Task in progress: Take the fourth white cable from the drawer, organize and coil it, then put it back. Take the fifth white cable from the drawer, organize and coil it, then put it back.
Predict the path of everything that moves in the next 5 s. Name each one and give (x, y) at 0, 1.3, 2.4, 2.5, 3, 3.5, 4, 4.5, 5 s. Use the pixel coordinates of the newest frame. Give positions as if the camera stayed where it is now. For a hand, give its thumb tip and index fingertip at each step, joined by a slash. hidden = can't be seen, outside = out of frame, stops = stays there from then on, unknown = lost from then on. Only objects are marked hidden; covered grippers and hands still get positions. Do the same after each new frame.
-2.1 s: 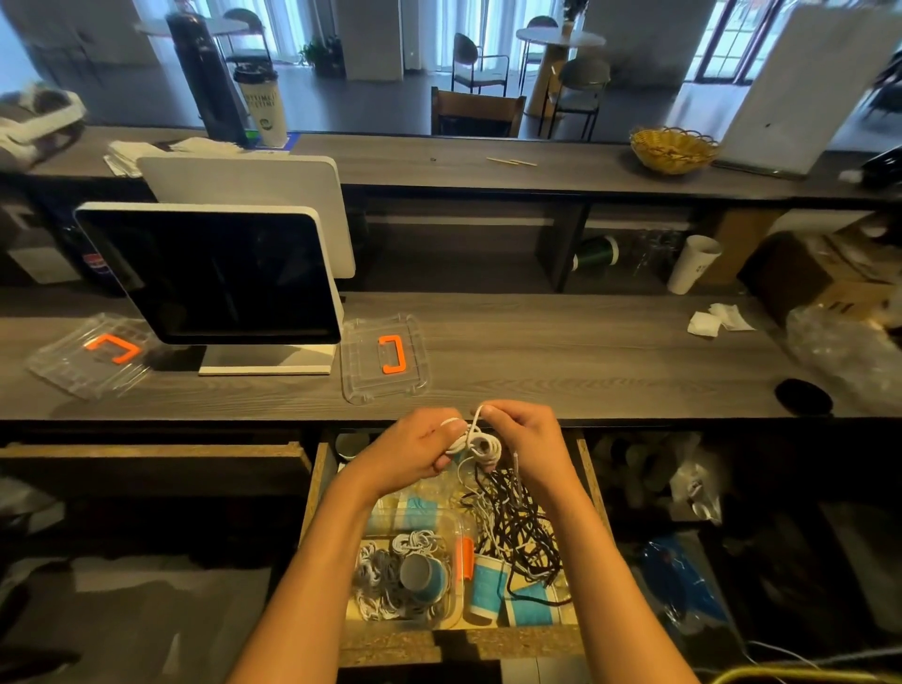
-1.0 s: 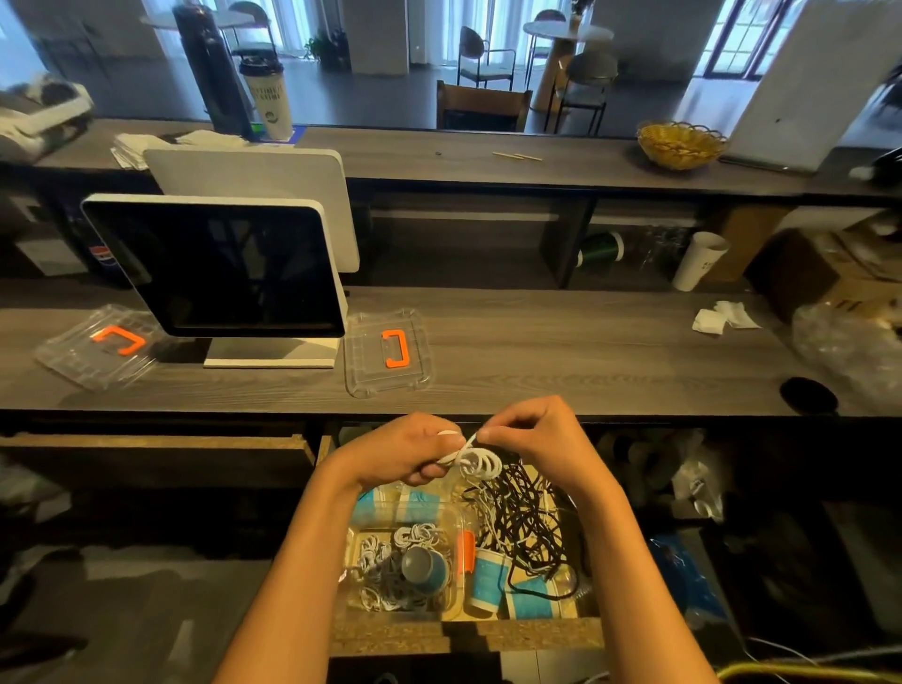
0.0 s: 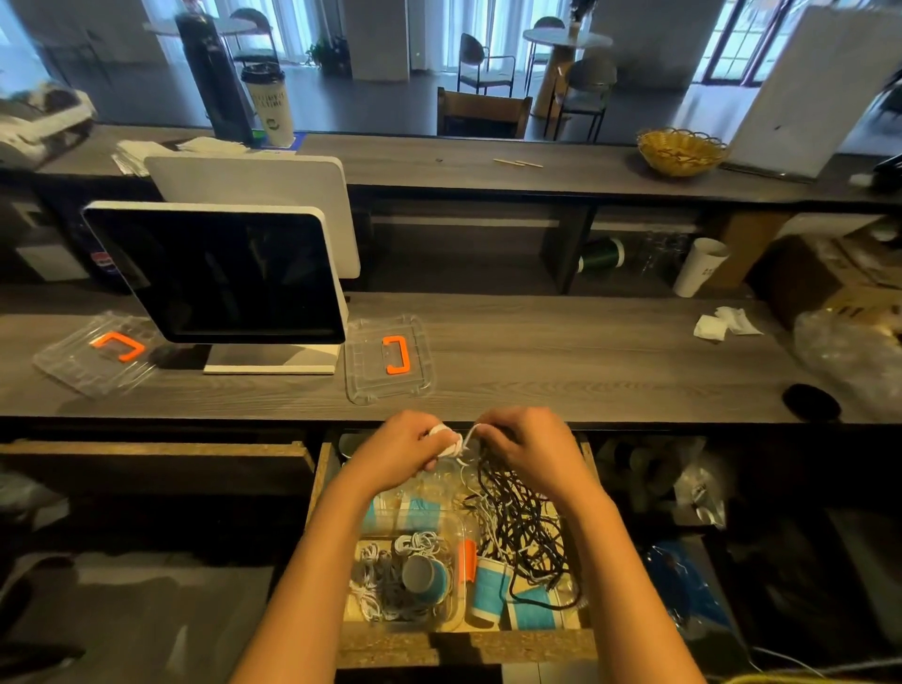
white cable: (450, 441) (455, 407) (464, 407) (464, 407) (469, 415) (455, 461) (389, 568) (412, 547) (412, 547)
left hand: (454, 432)/(443, 458) (462, 410)/(460, 401) (465, 427)/(465, 400) (465, 427)/(464, 401) (463, 424)/(473, 403) (447, 460)/(452, 446) (371, 529)/(387, 534) (414, 526)/(422, 519) (427, 532)/(438, 552)
right hand: (474, 426)/(468, 432) (474, 422)/(458, 415) (474, 413)/(482, 408) (474, 413)/(481, 409) (478, 409)/(476, 397) (456, 446)/(448, 451) (377, 534)/(363, 546) (463, 536)/(450, 533) (446, 542)/(429, 547)

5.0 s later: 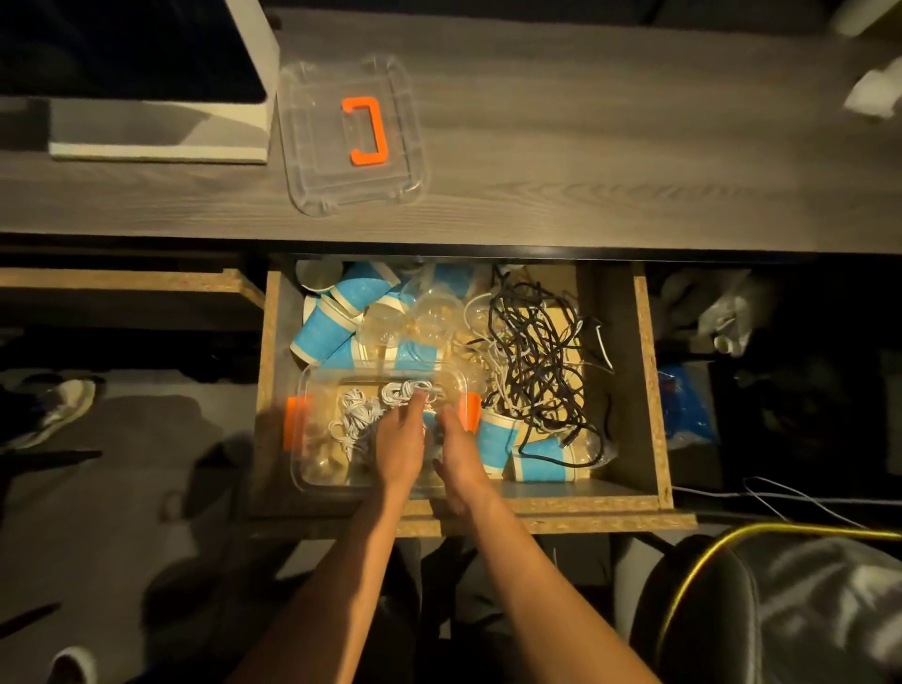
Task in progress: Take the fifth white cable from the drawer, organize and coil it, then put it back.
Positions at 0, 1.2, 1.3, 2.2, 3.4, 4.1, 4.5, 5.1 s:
blue paper cup: (430, 440) (458, 413) (458, 410) (507, 432) (500, 437) (506, 425) (530, 448) (518, 459)
blue paper cup: (495, 441) (488, 445) (510, 433) (533, 419) hidden hidden hidden hidden
blue paper cup: (543, 458) (543, 458) (543, 458) (543, 458) (546, 451) (537, 412) hidden hidden
left hand: (418, 393)/(432, 416) (466, 436)/(443, 391) (472, 437)/(445, 388) (534, 460)/(527, 382) (525, 464)/(516, 400) (525, 457)/(523, 378) (537, 467)/(531, 421) (507, 384)/(508, 391)
right hand: (443, 406)/(421, 412) (509, 431)/(502, 432) (537, 421)/(528, 422) (554, 410)/(539, 447) (566, 440)/(562, 432) (543, 410)/(536, 380) (551, 454)/(549, 428) (551, 389)/(550, 376)

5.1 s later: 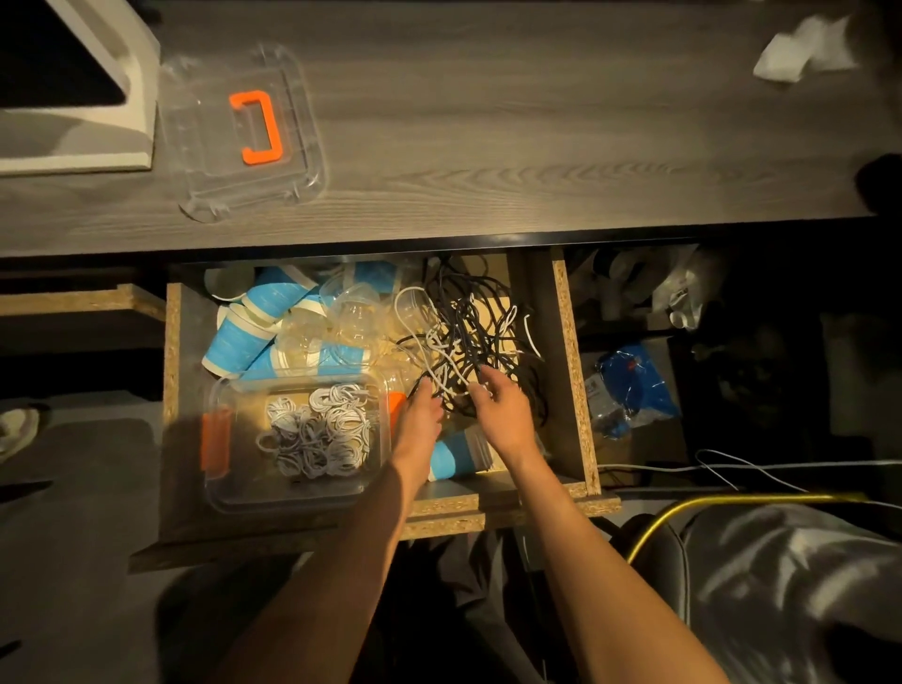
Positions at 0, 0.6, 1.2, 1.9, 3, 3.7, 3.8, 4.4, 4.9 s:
white cable: (434, 346) (456, 300) (397, 224) (349, 37) (324, 166) (275, 224) (267, 247) (276, 175) (257, 298)
left hand: (427, 382)/(435, 388) (412, 308)/(470, 322) (374, 137)/(410, 174) (179, 25)/(269, 116) (221, 196)/(281, 237) (249, 158)/(305, 238) (277, 171)/(328, 273) (178, 149)/(240, 221) (20, 122)/(128, 187)
right hand: (473, 384)/(476, 370) (498, 313)/(471, 333) (507, 133)/(438, 112) outside (421, 125)/(382, 184) (293, 190)/(254, 250) (312, 173)/(279, 232) (348, 203)/(356, 239) (360, 296)/(346, 313)

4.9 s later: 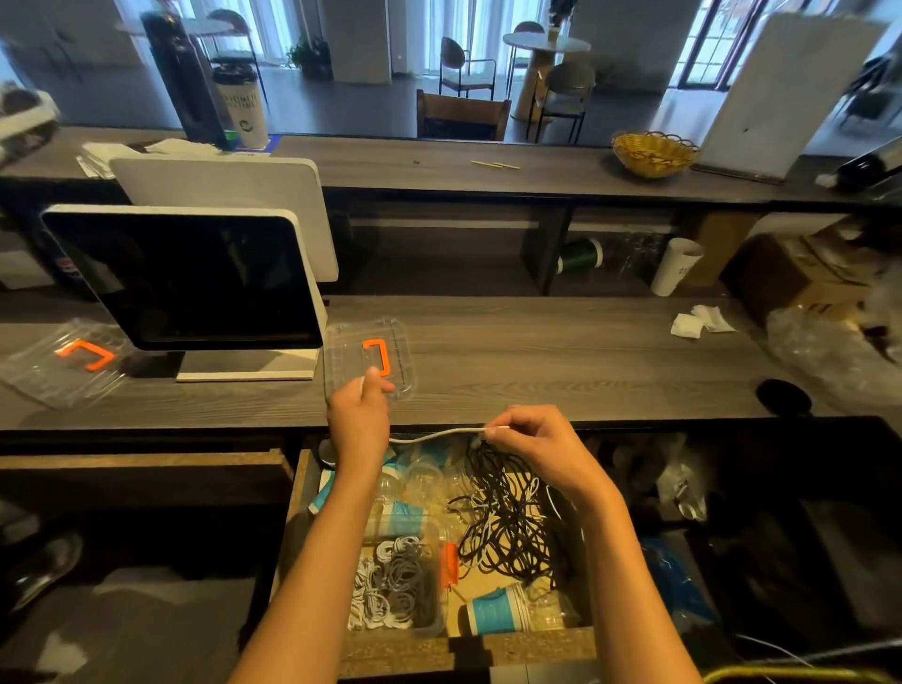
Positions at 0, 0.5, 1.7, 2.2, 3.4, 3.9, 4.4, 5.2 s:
white cable: (437, 433) (464, 448) (435, 427) (462, 423) (414, 457) (468, 467) (437, 429) (426, 397)
left hand: (369, 369)/(394, 390) (473, 400)/(483, 474) (405, 384)/(416, 415) (490, 438)/(473, 463) (377, 373)/(398, 401) (491, 432)/(482, 488) (427, 397)/(451, 401) (406, 385)/(432, 371)
right hand: (485, 430)/(478, 437) (489, 390)/(480, 401) (467, 416)/(453, 426) (484, 392)/(474, 402) (462, 453)/(451, 458) (488, 401)/(473, 392) (464, 411)/(457, 419) (442, 385)/(423, 417)

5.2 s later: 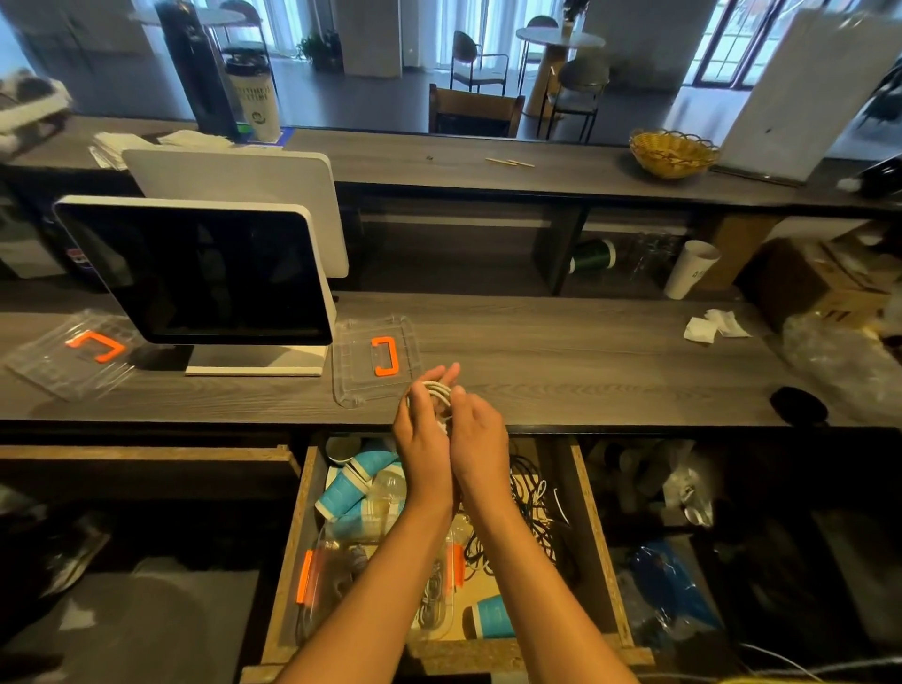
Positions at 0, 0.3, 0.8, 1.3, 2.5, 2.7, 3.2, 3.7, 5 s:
white cable: (440, 401) (475, 402) (477, 424) (430, 390) (482, 424) (471, 395) (454, 413) (460, 421) (447, 419)
left hand: (419, 388)/(447, 374) (459, 384)/(480, 383) (463, 405)/(469, 426) (403, 375)/(422, 394) (460, 408)/(461, 436) (445, 383)/(458, 401) (440, 395)/(435, 429) (457, 405)/(466, 434) (450, 412)/(457, 434)
right hand: (456, 388)/(436, 420) (492, 377)/(478, 390) (509, 396)/(495, 388) (432, 454)/(428, 463) (492, 394)/(481, 410) (473, 407)/(470, 428) (459, 420)/(467, 436) (469, 407)/(475, 412) (471, 423)/(450, 408)

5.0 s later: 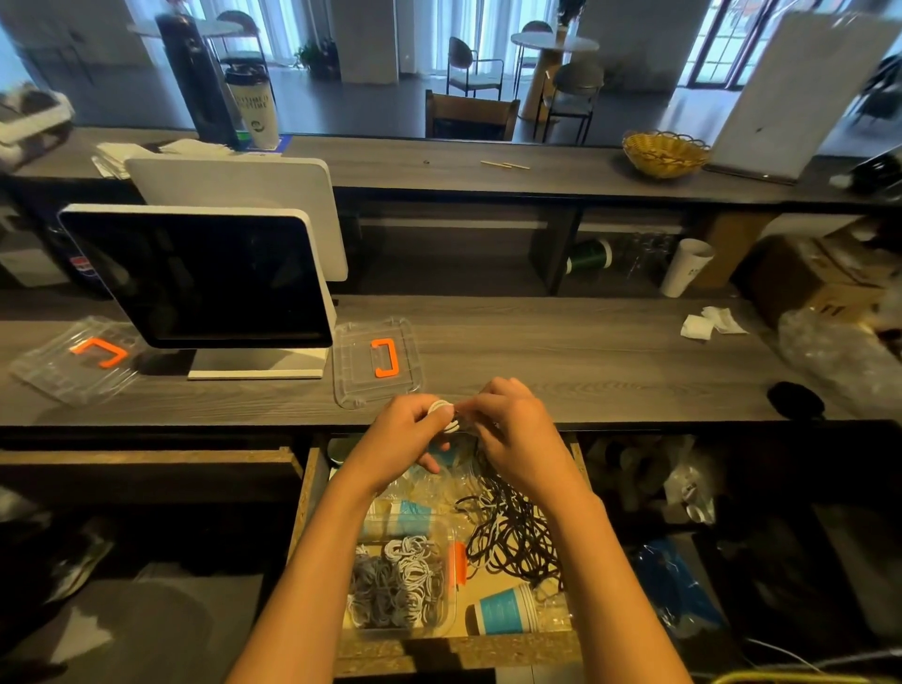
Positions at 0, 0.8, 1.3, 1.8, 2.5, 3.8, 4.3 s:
white cable: (445, 415) (466, 392) (468, 390) (470, 395) (485, 402) (483, 380) (433, 465)
left hand: (448, 408)/(456, 429) (450, 397)/(462, 401) (456, 401)/(458, 387) (455, 410)/(462, 387) (457, 405)/(461, 383) (454, 407)/(454, 379) (417, 484)/(423, 477)
right hand: (469, 418)/(448, 403) (468, 403)/(462, 393) (472, 403)/(469, 398) (473, 409)/(471, 402) (466, 417)/(470, 399) (468, 394)/(469, 388) (425, 476)/(432, 482)

